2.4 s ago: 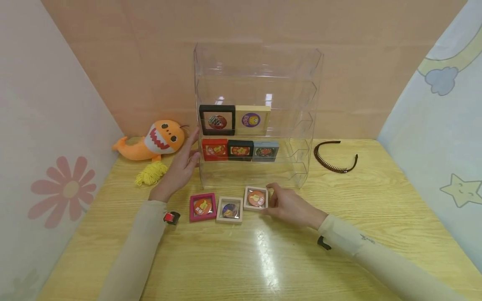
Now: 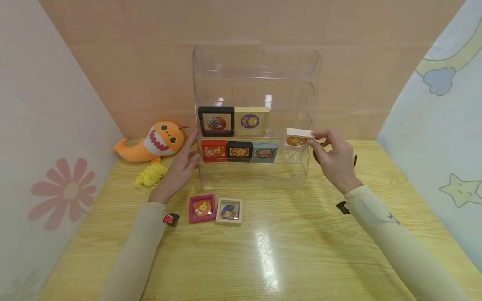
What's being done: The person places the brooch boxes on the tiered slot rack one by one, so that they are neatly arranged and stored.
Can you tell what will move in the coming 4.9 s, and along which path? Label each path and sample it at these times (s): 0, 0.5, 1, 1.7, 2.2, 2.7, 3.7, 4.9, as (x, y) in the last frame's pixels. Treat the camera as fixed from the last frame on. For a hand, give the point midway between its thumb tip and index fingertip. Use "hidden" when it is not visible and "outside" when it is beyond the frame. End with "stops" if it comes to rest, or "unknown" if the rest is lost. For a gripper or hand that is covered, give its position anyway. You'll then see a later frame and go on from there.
white brooch box with orange badge: (297, 139) (292, 145) (289, 150) stops
right hand: (317, 138) (310, 142) (306, 146) (306, 149) (281, 188) (260, 207) (241, 215) (246, 207)

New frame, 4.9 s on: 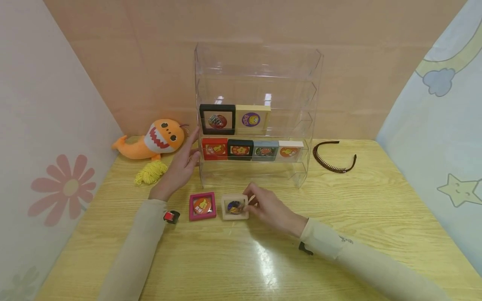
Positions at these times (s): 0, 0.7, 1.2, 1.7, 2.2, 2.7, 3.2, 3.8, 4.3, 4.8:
white brooch box with dark blue badge: (235, 207) (231, 177) (226, 167) (217, 170) (214, 173) stops
right hand: (247, 205) (245, 178) (238, 168) (229, 170) (227, 173) (236, 166) (236, 189) (227, 209) (215, 208) (212, 207)

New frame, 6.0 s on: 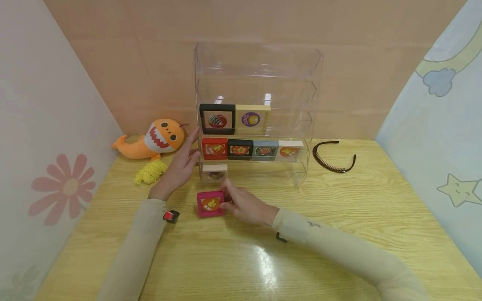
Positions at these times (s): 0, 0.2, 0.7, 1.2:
magenta brooch box: (211, 203) (216, 202) (236, 183) hidden
right hand: (221, 201) (227, 198) (249, 180) unknown

